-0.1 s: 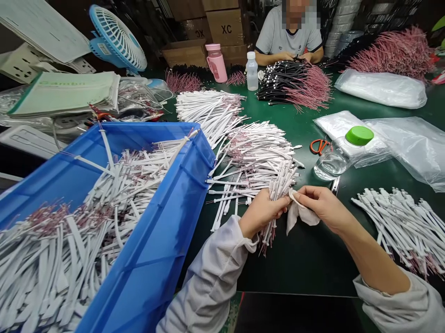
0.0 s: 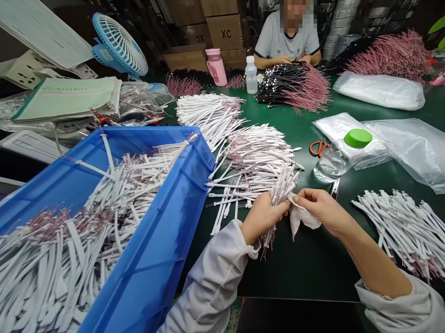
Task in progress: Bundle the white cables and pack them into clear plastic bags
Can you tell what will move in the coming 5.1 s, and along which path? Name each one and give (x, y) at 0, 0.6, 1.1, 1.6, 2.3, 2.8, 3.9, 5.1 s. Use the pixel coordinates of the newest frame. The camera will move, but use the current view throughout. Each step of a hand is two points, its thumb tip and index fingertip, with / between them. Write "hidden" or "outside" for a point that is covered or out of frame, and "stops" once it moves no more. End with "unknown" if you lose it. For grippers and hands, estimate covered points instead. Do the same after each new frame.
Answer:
white wiping cloth: (302, 216) (293, 212) (302, 213) (298, 217) (293, 211) (294, 213) (293, 216) (299, 196)
left hand: (291, 202)/(285, 211) (290, 199)/(284, 208) (288, 194)/(283, 205) (292, 200)/(286, 209) (292, 202)/(284, 208) (294, 198)/(284, 204) (294, 199)/(283, 205) (290, 191)/(286, 202)
right hand: (290, 197)/(299, 207) (292, 193)/(294, 201) (293, 198)/(298, 202) (291, 197)/(296, 203) (294, 199)/(294, 204) (297, 195)/(296, 199) (294, 197)/(295, 204) (303, 186)/(308, 196)

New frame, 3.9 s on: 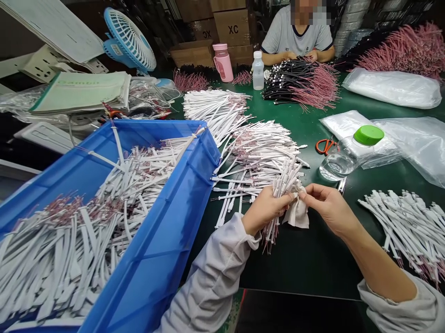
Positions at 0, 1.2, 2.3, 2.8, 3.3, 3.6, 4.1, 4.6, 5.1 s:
bundle of white cables: (280, 197) (276, 202) (284, 211) (284, 201) (278, 205) (276, 206) (271, 202) (278, 203) (276, 199)
white wiping cloth: (298, 212) (306, 192) (389, 139) (400, 151) (390, 155) (371, 146) (298, 203) (303, 201) (311, 199)
clear bottle with green lid: (348, 154) (348, 154) (349, 157) (387, 132) (349, 160) (344, 156) (346, 153) stops
left hand: (299, 195)/(288, 201) (296, 187)/(291, 198) (308, 197)/(303, 205) (302, 189)/(296, 196) (297, 185)/(294, 191) (296, 184)/(294, 192) (292, 185)/(281, 190) (300, 188)/(286, 195) (297, 187)/(291, 195)
right hand: (299, 193)/(300, 200) (309, 182)/(314, 193) (364, 141)/(375, 123) (398, 134)/(390, 126) (382, 136)/(380, 135) (369, 142)/(368, 125) (286, 184)/(283, 181) (296, 181)/(296, 191) (305, 176)/(302, 183)

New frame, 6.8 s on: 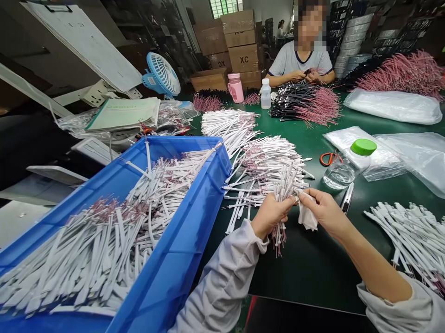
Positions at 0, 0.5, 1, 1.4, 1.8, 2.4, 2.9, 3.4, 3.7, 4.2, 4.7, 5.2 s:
bundle of white cables: (282, 203) (284, 206) (282, 202) (280, 203) (271, 195) (274, 196) stops
white wiping cloth: (307, 215) (315, 222) (326, 263) stops
black and silver utility knife: (346, 198) (346, 198) (347, 206) (379, 178) (303, 197) stops
left hand: (302, 198)/(294, 204) (303, 196)/(301, 205) (300, 196)/(299, 204) (297, 192)/(300, 199) (289, 186)/(284, 193) (290, 189)/(284, 196) stops
right hand: (298, 195)/(300, 203) (305, 198)/(315, 214) (345, 201)/(352, 193) (368, 187)/(366, 186) (305, 202)/(302, 209) (304, 201)/(301, 205) (305, 201)/(304, 208) stops

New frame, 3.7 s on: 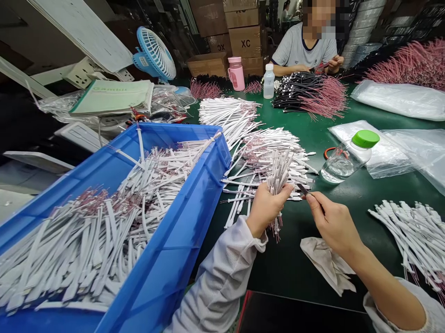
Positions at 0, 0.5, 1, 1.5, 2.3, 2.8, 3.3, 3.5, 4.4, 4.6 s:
bundle of white cables: (277, 191) (277, 192) (277, 192) (278, 192) (276, 192) (277, 191) (276, 197) (283, 203) (289, 202) (290, 197)
black and silver utility knife: (308, 195) (308, 195) (307, 194) (307, 194) (311, 192) (308, 194) (324, 187) (330, 182) (382, 203) (382, 203)
left hand: (294, 185)/(287, 192) (296, 185)/(287, 192) (294, 185)/(287, 192) (295, 185)/(287, 193) (295, 184)/(283, 194) (292, 184)/(280, 194) (292, 181)/(290, 191) (297, 192)/(295, 189) (299, 186)/(299, 186) (296, 185)/(294, 180)
right hand: (309, 198)/(306, 206) (309, 198)/(305, 205) (309, 198)/(306, 204) (309, 199)/(307, 206) (312, 197)/(311, 202) (311, 200)/(306, 188) (326, 194)/(325, 190) (333, 189)/(331, 185) (305, 177)/(303, 179) (320, 171)/(321, 176)

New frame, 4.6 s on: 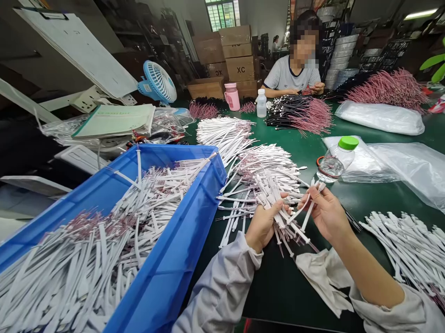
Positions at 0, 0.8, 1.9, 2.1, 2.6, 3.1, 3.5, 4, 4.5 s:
bundle of white cables: (284, 213) (293, 222) (288, 220) (292, 217) (293, 219) (291, 218) (298, 219) stops
left hand: (288, 201)/(287, 195) (300, 210)/(298, 208) (297, 212)/(294, 205) (297, 209)/(293, 206) (304, 216)/(297, 208) (300, 212)/(295, 207) (303, 213)/(302, 219) (292, 206)/(291, 207) (300, 208)/(296, 209)
right hand: (308, 186)/(311, 191) (304, 192)/(313, 200) (323, 184)/(317, 193) (309, 190)/(304, 192) (298, 197)/(302, 203) (295, 198)/(293, 201) (308, 191)/(301, 191) (313, 187)/(314, 194) (301, 195)/(308, 202)

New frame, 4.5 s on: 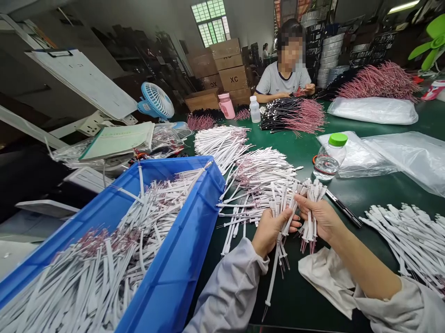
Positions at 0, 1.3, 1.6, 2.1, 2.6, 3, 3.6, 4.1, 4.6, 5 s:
bundle of white cables: (296, 217) (304, 212) (310, 217) (312, 213) (307, 221) (310, 214) (310, 215) (312, 213) (312, 213) (314, 205)
left hand: (296, 208)/(294, 210) (283, 203)/(281, 206) (288, 205)/(286, 205) (288, 209)/(291, 212) (293, 207)/(295, 214) (297, 209)/(295, 215) (296, 211)/(296, 214) (285, 204)/(291, 213) (291, 208)/(297, 230) (291, 213)/(288, 214)
right hand: (296, 195)/(305, 202) (296, 205)/(299, 207) (295, 196)/(293, 197) (295, 196)/(303, 195) (292, 204)/(286, 203) (293, 198)/(294, 197) (295, 198)/(288, 194) (297, 195)/(296, 197) (297, 196)/(300, 197) (307, 185)/(310, 193)

